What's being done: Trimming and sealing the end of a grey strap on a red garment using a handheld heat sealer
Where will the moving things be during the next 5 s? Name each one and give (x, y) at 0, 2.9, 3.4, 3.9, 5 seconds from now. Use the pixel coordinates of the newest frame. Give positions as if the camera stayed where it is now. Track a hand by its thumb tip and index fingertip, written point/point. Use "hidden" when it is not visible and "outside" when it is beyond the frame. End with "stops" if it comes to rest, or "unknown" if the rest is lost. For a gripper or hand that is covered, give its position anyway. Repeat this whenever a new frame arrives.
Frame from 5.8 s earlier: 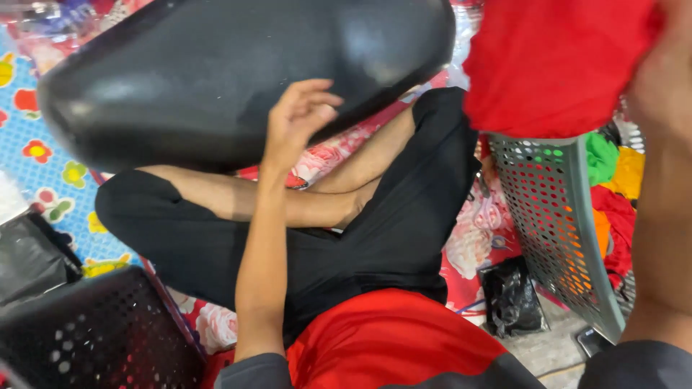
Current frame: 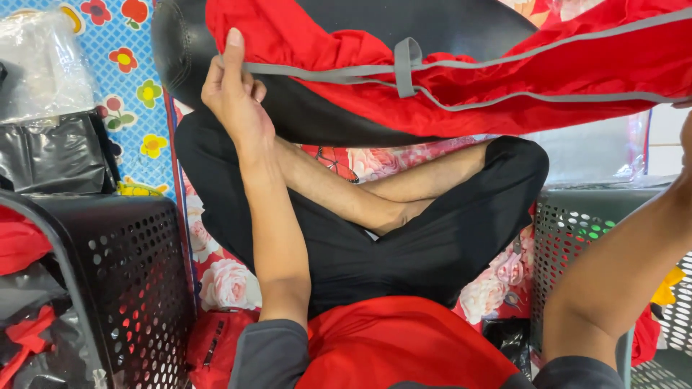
red fabric cover with grey elastic trim: (432, 84) (407, 31) outside (426, 55) (345, 140)
left hand: (231, 42)/(238, 72) (250, 105)/(246, 13) (252, 69)/outside (270, 114)/(282, 92) (285, 249)/(282, 206)

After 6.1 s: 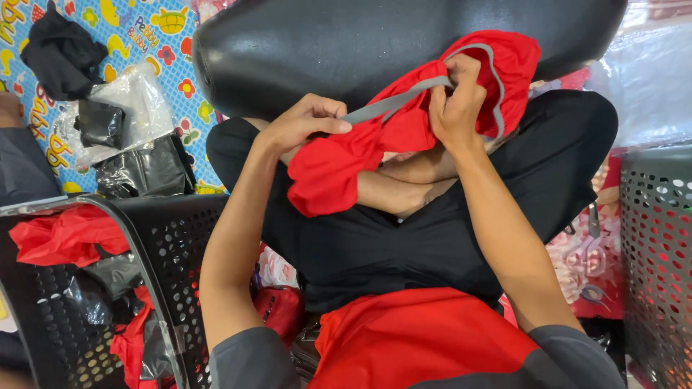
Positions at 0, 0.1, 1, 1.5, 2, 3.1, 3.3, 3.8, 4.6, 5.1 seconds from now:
red fabric cover with grey elastic trim: (411, 119) (403, 124) (407, 127) (402, 128) (407, 127) (415, 97) (408, 83) (396, 85) (365, 111) (384, 104)
left hand: (344, 129)/(333, 136) (330, 148)/(332, 141) (332, 171)/(331, 138) (354, 165)/(334, 140) (354, 152)/(356, 143) (352, 154)/(326, 155) (337, 140)/(316, 152) (304, 127)/(298, 117) (290, 117)/(286, 123) (302, 90)/(295, 91)
right hand: (444, 81)/(450, 63) (450, 73)/(459, 56) (446, 77)/(449, 61) (414, 100)/(402, 79) (414, 94)/(412, 86) (484, 58)/(466, 52) (481, 56)/(457, 40) (447, 89)/(433, 37) (430, 91)/(457, 102) (460, 76)/(456, 62)

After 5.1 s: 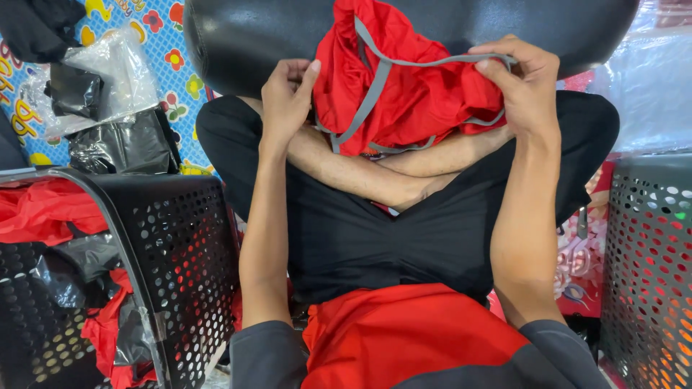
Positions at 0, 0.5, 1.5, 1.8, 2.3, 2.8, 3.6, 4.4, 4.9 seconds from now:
red fabric cover with grey elastic trim: (400, 89) (414, 85) (408, 93) (423, 87) (421, 83) (425, 82) (395, 59) (367, 35) (408, 59)
left hand: (317, 67)/(309, 67) (351, 38)/(354, 4) (267, 109)/(241, 59) (255, 95)/(250, 81) (294, 89)/(285, 80) (307, 83)/(295, 75) (187, 77)/(185, 75) (179, 61)/(139, 27) (253, 98)/(234, 58)
right hand: (482, 65)/(480, 50) (507, 73)/(534, 38) (582, 55)/(596, 48) (594, 36)/(617, 36) (578, 36)/(604, 31) (578, 34)/(594, 28) (622, 59)/(612, 60) (595, 22)/outside (594, 52)/(608, 26)

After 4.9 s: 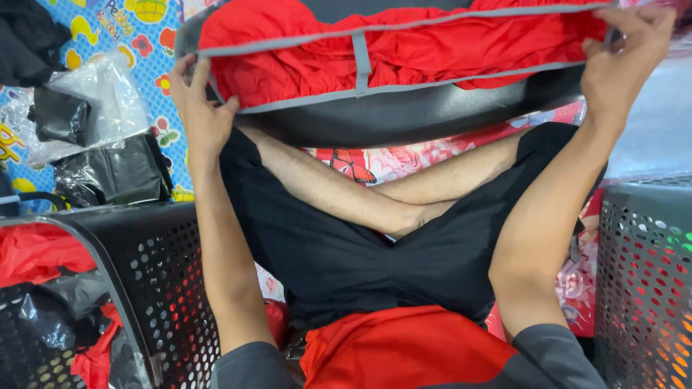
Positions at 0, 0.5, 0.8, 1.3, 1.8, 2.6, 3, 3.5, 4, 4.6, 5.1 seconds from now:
red fabric cover with grey elastic trim: (395, 52) (398, 58) (400, 60) (410, 60) (402, 67) (402, 69) (404, 71) (403, 74) (401, 76) (364, 91) (374, 75)
left hand: (228, 98)/(204, 55) (254, 98)/(254, 96) (353, 58)/(356, 29) (365, 80)/(371, 73) (384, 87)/(374, 78) (367, 72)/(373, 79) (387, 100)/(381, 68) (382, 93)/(380, 77) (382, 91)/(378, 78) (382, 88)/(379, 77) (377, 77)/(375, 66)
right hand: (591, 38)/(607, 11) (559, 25)/outside (408, 60)/(402, 38) (396, 70)/(391, 50) (403, 76)/(396, 57) (394, 76)/(389, 71) (401, 70)/(396, 64) (385, 88)/(389, 77) (400, 89)/(394, 75) (682, 133)/outside (548, 280)/(574, 259)

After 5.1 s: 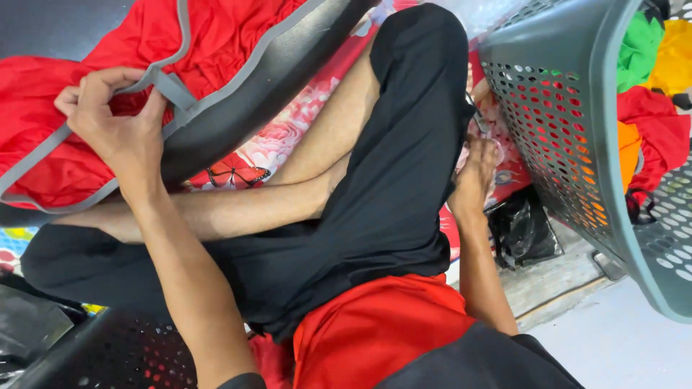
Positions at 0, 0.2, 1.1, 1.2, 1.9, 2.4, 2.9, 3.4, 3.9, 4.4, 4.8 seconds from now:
red fabric cover with grey elastic trim: (151, 86) (152, 85) (180, 74) (175, 72) (147, 72) (145, 79) (149, 84) (152, 88) (155, 91) (149, 99) (154, 97)
small black thread snips: (479, 122) (474, 114) (488, 125) (433, 97) (215, 76) (214, 70) (211, 73) (213, 72) (209, 73) (166, 98) (167, 100)
left hand: (160, 84)/(141, 78) (160, 89)/(142, 79) (148, 87)/(148, 88) (141, 84)/(145, 85) (129, 93)/(140, 89) (130, 101)/(108, 96) (133, 102)/(113, 99) (136, 104)/(111, 103) (149, 106)/(116, 89) (143, 101)/(131, 85) (145, 102)/(133, 89)
right hand: (461, 165)/(471, 135) (456, 151)/(461, 127) (475, 124)/(490, 105) (421, 105)/(437, 83) (175, 90)/(173, 76) (179, 83)/(186, 81) (182, 87)/(185, 84) (183, 87)/(188, 84) (176, 86)/(180, 85) (159, 104)/(137, 79) (159, 103)/(138, 84)

